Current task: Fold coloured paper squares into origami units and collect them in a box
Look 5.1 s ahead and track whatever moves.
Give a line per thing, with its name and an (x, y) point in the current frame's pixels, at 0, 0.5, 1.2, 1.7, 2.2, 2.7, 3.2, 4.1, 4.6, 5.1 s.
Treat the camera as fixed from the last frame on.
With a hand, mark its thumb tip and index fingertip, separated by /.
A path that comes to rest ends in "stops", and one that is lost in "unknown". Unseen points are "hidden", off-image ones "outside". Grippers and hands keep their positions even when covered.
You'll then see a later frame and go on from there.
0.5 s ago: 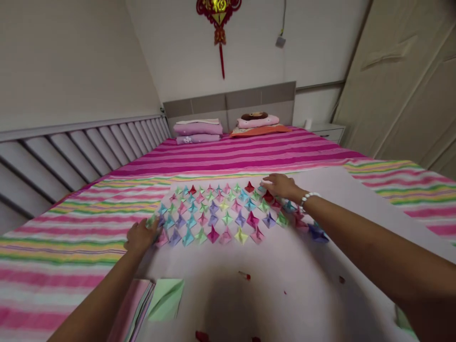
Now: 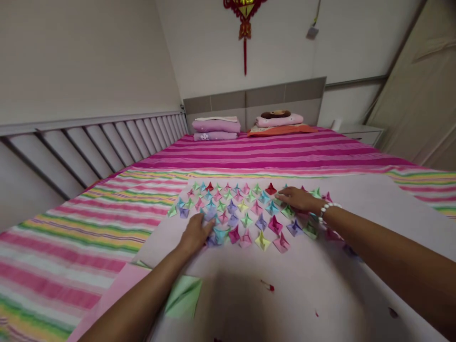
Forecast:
bunch of colourful origami units: (242, 217) (234, 219) (237, 219) (237, 222) (255, 231) (261, 230) (283, 244) (268, 246) (361, 289) (356, 279)
left hand: (214, 219)/(207, 215) (187, 198)/(181, 197) (198, 181)/(192, 178) (218, 188)/(217, 189) (226, 179)/(221, 177) (244, 180)/(238, 182) (306, 214)/(298, 206) (220, 265)/(222, 215) (292, 283)/(290, 222) (286, 279)/(270, 225)
right hand: (275, 194)/(278, 197) (250, 187)/(254, 182) (249, 186)/(251, 181) (243, 199)/(245, 200) (287, 192)/(287, 192) (287, 185)/(289, 192) (305, 212)/(318, 225) (235, 220)/(234, 211) (311, 225)/(303, 219) (345, 217)/(337, 216)

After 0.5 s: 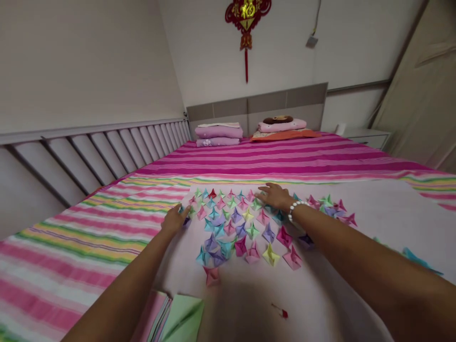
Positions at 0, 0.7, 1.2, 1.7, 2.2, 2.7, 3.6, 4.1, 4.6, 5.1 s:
bunch of colourful origami units: (239, 228) (241, 228) (242, 231) (262, 242) (268, 240) (295, 259) (277, 260) (392, 317) (382, 302) (438, 337)
left hand: (189, 205)/(182, 204) (201, 187)/(194, 184) (222, 195)/(220, 195) (230, 185)/(224, 183) (249, 186)/(242, 189) (318, 224)/(308, 214) (224, 280)/(226, 224) (308, 305)/(300, 232) (300, 301)/(279, 236) outside/(315, 252)
right hand: (255, 194)/(259, 188) (254, 193)/(255, 187) (247, 207)/(250, 207) (296, 200)/(295, 199) (294, 191)/(297, 199) (318, 222)/(332, 236) (240, 230)/(238, 220) (326, 237)/(315, 230) (363, 227)/(353, 226) outside

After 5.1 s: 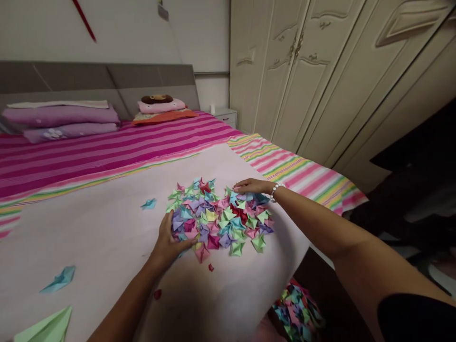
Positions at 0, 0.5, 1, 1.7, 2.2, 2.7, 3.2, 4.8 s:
bunch of colourful origami units: (217, 217) (228, 224) (257, 243) (205, 204) (199, 206) (229, 218) (295, 256) hidden
left hand: (197, 237)/(174, 210) (226, 257)/(199, 224) (273, 274)/(248, 238) (265, 270)/(259, 244) (168, 196)/(161, 194) (213, 201)/(209, 196) (278, 237)/(265, 221) (298, 262)/(289, 231)
right hand: (234, 192)/(232, 190) (252, 209)/(248, 202) (269, 223)/(262, 214) (297, 237)/(296, 237) (186, 182)/(190, 177) (206, 199)/(209, 199) unknown

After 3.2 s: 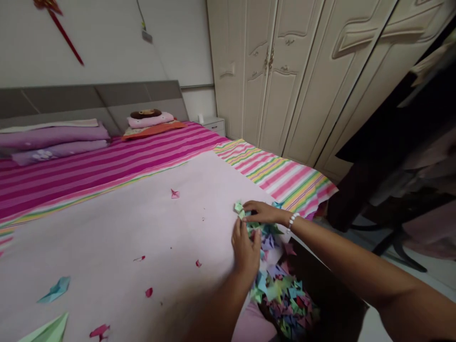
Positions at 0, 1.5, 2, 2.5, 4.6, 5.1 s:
brown cardboard box: (313, 296) (313, 296) (313, 296) (306, 316) hidden hidden
light blue origami unit: (56, 290) (56, 290) (118, 266) (165, 248) hidden hidden
left hand: (257, 231)/(247, 219) (275, 251)/(267, 225) (115, 244)/(106, 237) (172, 245)/(165, 238) outside outside

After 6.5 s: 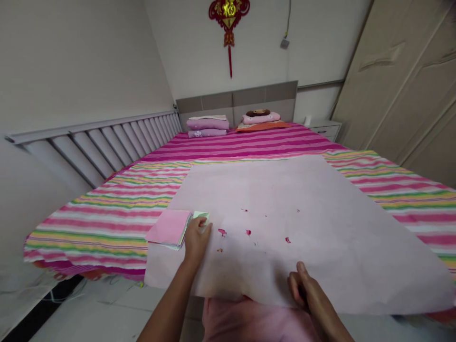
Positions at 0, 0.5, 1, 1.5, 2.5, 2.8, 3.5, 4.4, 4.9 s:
light green folded paper: (202, 218) (212, 218) (261, 255) (272, 270) (272, 266) (276, 272) (275, 277) (274, 272) (272, 274)
left hand: (211, 223)/(208, 222) (208, 216)/(208, 219) (253, 265)/(266, 263) (259, 280)/(247, 243) (262, 281)/(265, 276) (266, 286)/(269, 281) (272, 287)/(269, 280) (263, 274)/(264, 259) (264, 280)/(264, 262)
right hand: (296, 261)/(301, 299) (290, 267)/(294, 302) (284, 261)/(270, 250) (284, 271)/(279, 259) (293, 283)/(283, 254) (282, 290)/(281, 271) (283, 282)/(279, 279) (285, 283)/(282, 275) (284, 287)/(280, 277)

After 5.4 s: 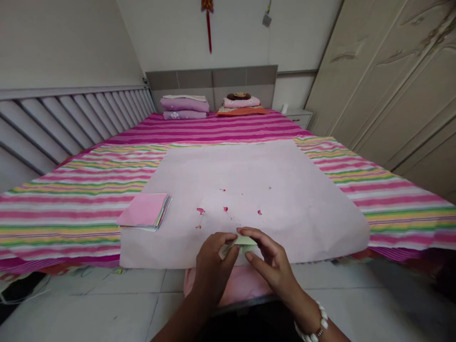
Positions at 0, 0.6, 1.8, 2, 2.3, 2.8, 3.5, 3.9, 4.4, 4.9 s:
left hand: (235, 245)/(238, 239) (236, 245)/(233, 231) (236, 241)/(242, 231) (240, 240)/(247, 234) (239, 238)/(236, 228) (235, 236)/(237, 225) (236, 238)/(243, 218) (238, 240)/(252, 233) (237, 247)/(251, 250) (243, 261)/(243, 260)
right hand: (247, 252)/(242, 232) (250, 244)/(240, 232) (249, 244)/(249, 226) (248, 241)/(245, 224) (248, 237)/(241, 236) (246, 235)/(241, 224) (244, 233)/(239, 221) (246, 232)/(242, 211) (244, 237)/(241, 242) (256, 259)/(246, 258)

